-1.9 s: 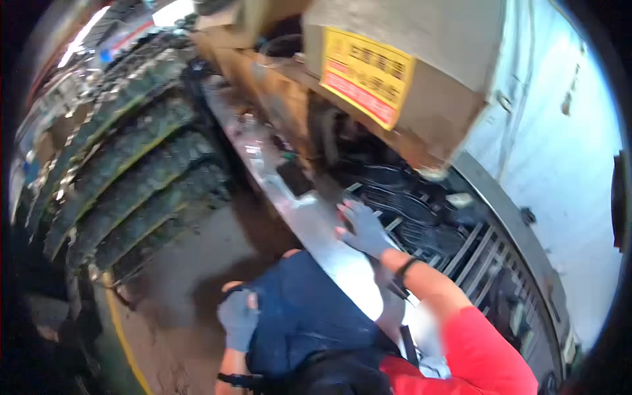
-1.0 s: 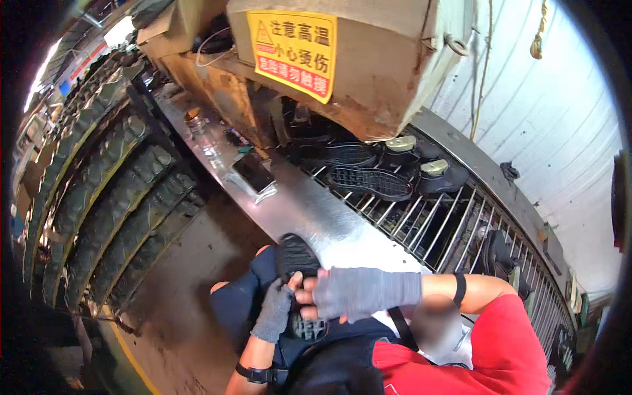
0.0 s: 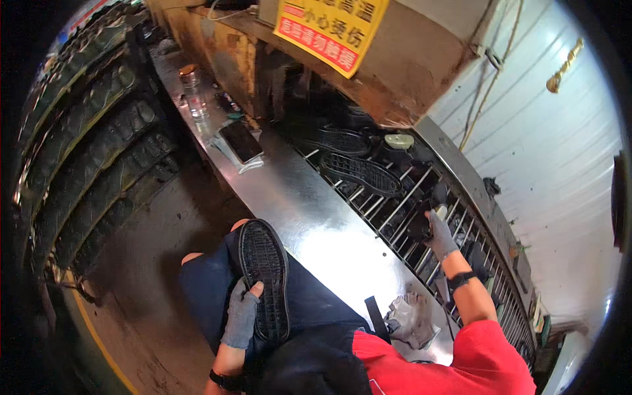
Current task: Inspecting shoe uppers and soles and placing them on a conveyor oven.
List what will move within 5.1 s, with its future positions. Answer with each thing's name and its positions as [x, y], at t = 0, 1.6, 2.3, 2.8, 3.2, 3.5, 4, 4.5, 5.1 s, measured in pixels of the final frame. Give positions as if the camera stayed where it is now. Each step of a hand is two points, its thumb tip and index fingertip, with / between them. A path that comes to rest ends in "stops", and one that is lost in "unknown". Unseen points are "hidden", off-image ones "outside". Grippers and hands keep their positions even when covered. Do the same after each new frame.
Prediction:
black rubber sole: [265, 279] [212, 244] [208, 258] [210, 297] [234, 257] [277, 271] [255, 287] [257, 277] [256, 293]
black leather shoe upper: [427, 223] [259, 299] [237, 314] [233, 346] [252, 324] [293, 323] [284, 301] [267, 281] [260, 309]
left hand: [257, 284]/[256, 275] [174, 244]/[213, 214] [217, 323]/[198, 244] [187, 365]/[169, 280] [240, 321]/[234, 250] [312, 313]/[270, 244] [280, 301]/[213, 265] [274, 325]/[239, 275] [243, 275]/[217, 247]
right hand: [430, 211]/[427, 212] [291, 272]/[268, 284] [272, 282]/[269, 300] [270, 312]/[262, 293] [291, 257]/[275, 209] [295, 303]/[266, 262] [335, 294]/[307, 269] [312, 315]/[283, 254] [242, 257]/[235, 240]

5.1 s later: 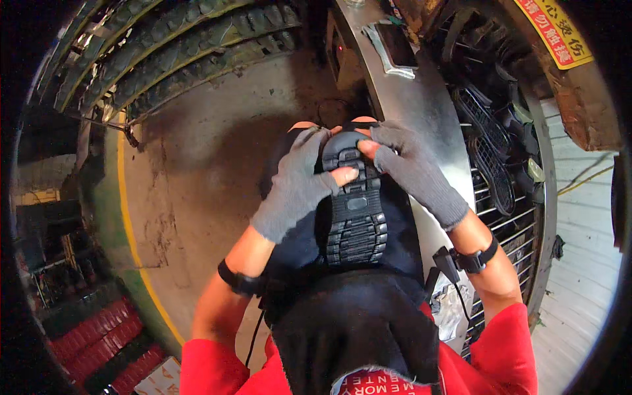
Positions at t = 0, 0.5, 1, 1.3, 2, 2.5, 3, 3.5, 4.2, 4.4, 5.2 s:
black rubber sole: [354, 202] [370, 226] [359, 169] [357, 201] [349, 270] [496, 231] [514, 240] hidden hidden hidden hidden
black leather shoe upper: [354, 222] [357, 165] [351, 127] [351, 149] [394, 265] [519, 249] [513, 277] stops
black rubber sole: [492, 176] [492, 176] [492, 176] [492, 176] [492, 176] [492, 176] [503, 189] [401, 186] [371, 195] [373, 179] [356, 141]
black leather shoe upper: [528, 178] [528, 178] [528, 178] [528, 178] [528, 178] [528, 178] [528, 178] [528, 178] [520, 207] [514, 224] [393, 209]
left hand: [350, 176]/[332, 131] [355, 251]/[353, 207] [349, 180]/[340, 144] [355, 217]/[340, 139] [371, 185]/[353, 124] [356, 200]/[361, 188] [349, 191]/[353, 186] [382, 187]/[386, 171] [356, 194]/[353, 169] [355, 197]/[346, 162] [346, 120]/[363, 98]
right hand: [363, 154]/[360, 133] [384, 251]/[383, 216] [374, 170]/[373, 150] [371, 192]/[359, 146] [416, 231]/[377, 223] [527, 251]/[512, 243] [482, 203]/[503, 177] [492, 200]/[502, 178] [538, 203]/[526, 196] [527, 233]/[517, 225] [428, 211]/[376, 215]

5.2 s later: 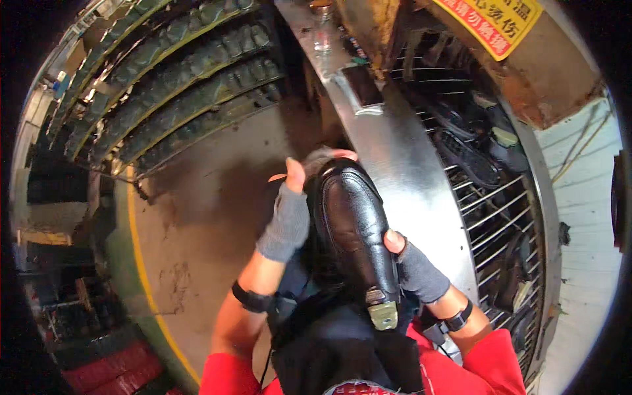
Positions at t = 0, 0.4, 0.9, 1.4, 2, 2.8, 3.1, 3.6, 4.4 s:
black rubber sole: [321, 183] [320, 212] [298, 172] [306, 185] [286, 225] [348, 185] [382, 206] [310, 222] [364, 256]
black leather shoe upper: [355, 232] [402, 217] [346, 235] [343, 245] [300, 285] [350, 258] [394, 266] [367, 224] [333, 197]
left hand: [310, 168]/[330, 144] [312, 157]/[314, 142] [269, 152]/[322, 144] [279, 177]/[327, 160] [243, 277]/[255, 192] [338, 257]/[343, 165] [397, 263]/[377, 181] [360, 237]/[297, 168] [331, 265]/[341, 233]
right hand: [393, 229]/[356, 241] [431, 203]/[393, 211] [376, 220]/[342, 231] [380, 232]/[345, 243] [331, 257]/[346, 236] [366, 203]/[366, 197] [398, 250]/[378, 188] [402, 268]/[390, 220] [387, 235]/[372, 204]

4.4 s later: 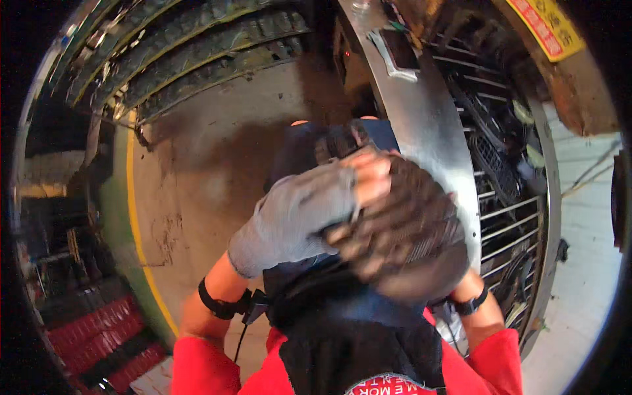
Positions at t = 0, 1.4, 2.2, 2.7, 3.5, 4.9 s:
black rubber sole: [395, 222] [355, 156] [479, 203] [405, 135] [406, 169] [559, 244]
black leather shoe upper: [360, 153] [357, 175] [351, 188] [335, 215] [345, 220] [515, 279]
black rubber sole: [496, 168] [496, 168] [496, 168] [496, 168] [496, 168] [503, 185]
left hand: [352, 228]/[371, 192] [349, 167]/[341, 137] [341, 219]/[338, 175] [225, 146]/[281, 88] [286, 225]/[331, 156] [332, 164]/[341, 163]
right hand: [413, 205]/[397, 171] [367, 174]/[373, 145] [510, 182]/[409, 148] [436, 242]/[397, 193] [350, 253]/[388, 134] [480, 198]/[501, 176]

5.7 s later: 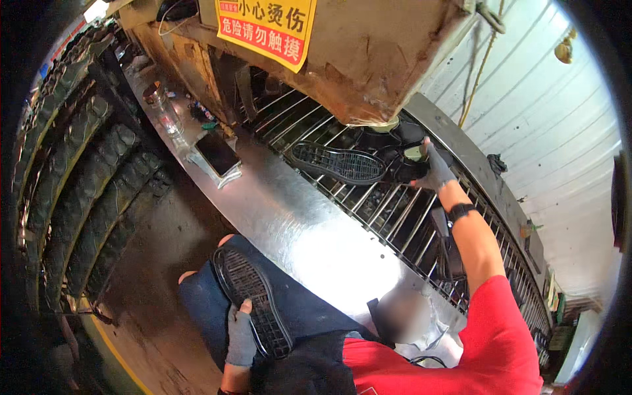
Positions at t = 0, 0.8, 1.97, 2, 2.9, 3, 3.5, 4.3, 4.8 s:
black rubber sole: [253, 301] [255, 309] [188, 270] [187, 268] [166, 301] [172, 311] [202, 311] [155, 292] [239, 307]
black leather shoe upper: [413, 164] [316, 272] [247, 312] [245, 313] [191, 350] [200, 366] [228, 366] [198, 329] [280, 320]
left hand: [245, 301]/[246, 291] [231, 264]/[231, 235] [147, 278]/[179, 243] [147, 278]/[181, 242] [183, 369]/[145, 288] [166, 372]/[149, 296] [193, 359]/[199, 307] [190, 316]/[138, 287] [281, 332]/[209, 302]
right hand: [423, 140]/[415, 154] [373, 297]/[329, 269] [263, 283]/[247, 295] [263, 286]/[247, 297] [219, 327]/[244, 338] [233, 335]/[265, 339] [269, 338]/[245, 316] [268, 366]/[242, 270] [326, 311]/[301, 279]

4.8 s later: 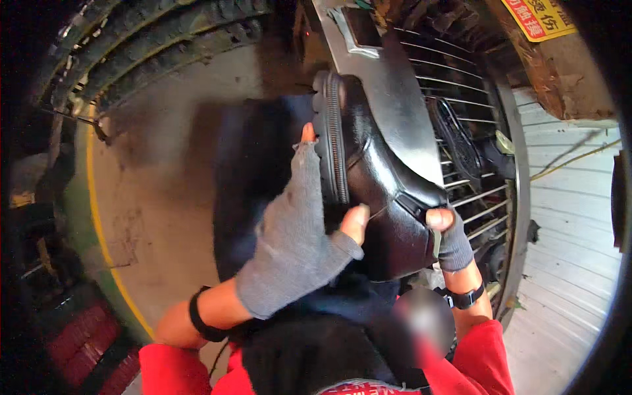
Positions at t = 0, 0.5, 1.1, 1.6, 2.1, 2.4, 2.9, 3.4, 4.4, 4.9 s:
black rubber sole: [331, 158] [309, 172] [309, 178] [309, 133] [308, 120] [318, 163] [448, 162] [496, 220] hidden hidden
black leather shoe upper: [385, 197] [335, 182] [304, 124] [306, 96] [300, 88] [317, 105] [471, 189] [501, 236] hidden hidden
black rubber sole: [457, 140] [457, 140] [457, 140] [457, 140] [457, 140] [457, 140] [457, 140] [457, 140] [457, 140] [365, 96]
black leather shoe upper: [500, 154] [500, 154] [500, 154] [500, 154] [500, 154] [500, 154] [500, 154] [500, 154] [513, 177] [489, 196]
left hand: [365, 215]/[308, 127] [290, 229]/[312, 204] [307, 209]/[300, 159] [306, 161]/[292, 123] [300, 138]/[287, 104] [311, 211]/[302, 98] [347, 178]/[372, 141] [271, 147]/[279, 141] [344, 163]/[348, 153] [374, 133]/[393, 90]
right hand: [428, 219]/[389, 180] [344, 143]/[337, 113] [340, 186]/[335, 152] [329, 160]/[333, 134] [321, 126]/[314, 107] [360, 168]/[331, 122] [485, 200]/[466, 195] [464, 209]/[488, 189] [487, 176]/[494, 161] [483, 203]/[490, 196]

